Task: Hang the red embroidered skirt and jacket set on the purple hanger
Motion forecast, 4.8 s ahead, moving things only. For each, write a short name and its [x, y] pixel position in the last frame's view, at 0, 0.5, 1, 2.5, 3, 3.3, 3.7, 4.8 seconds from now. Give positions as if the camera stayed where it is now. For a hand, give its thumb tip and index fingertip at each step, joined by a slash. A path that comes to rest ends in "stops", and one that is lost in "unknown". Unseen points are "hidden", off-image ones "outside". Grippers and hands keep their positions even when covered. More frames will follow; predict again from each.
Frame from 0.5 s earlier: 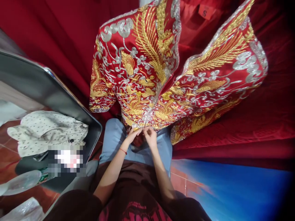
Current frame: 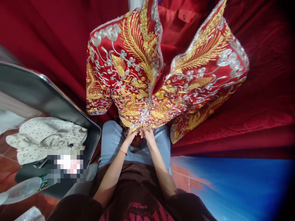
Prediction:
red and gold embroidered jacket: [153, 85] [153, 86] [151, 96] [154, 89] [153, 89] [153, 89] [154, 91] [155, 92]
right hand: [141, 126]/[140, 130] [149, 112]/[145, 116] [148, 116]/[144, 120] [155, 84]/[146, 91] [160, 74]/[154, 87] [213, 63]/[230, 47] [209, 65]/[210, 73] [218, 59]/[218, 77]

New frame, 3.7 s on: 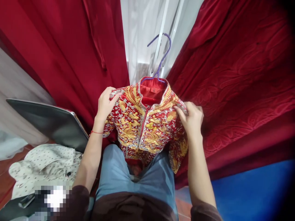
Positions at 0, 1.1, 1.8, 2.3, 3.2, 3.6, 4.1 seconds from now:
left hand: [121, 93]/[118, 93] [119, 91]/[115, 98] [124, 91]/[119, 93] [108, 97]/[106, 100] [139, 74]/[135, 83] [133, 84]/[124, 95] [137, 90]/[126, 97]
right hand: [176, 106]/[180, 109] [179, 103]/[184, 112] [176, 105]/[182, 103] [187, 109]/[187, 111] [168, 88]/[170, 87] [166, 100]/[175, 105] [168, 108]/[172, 107]

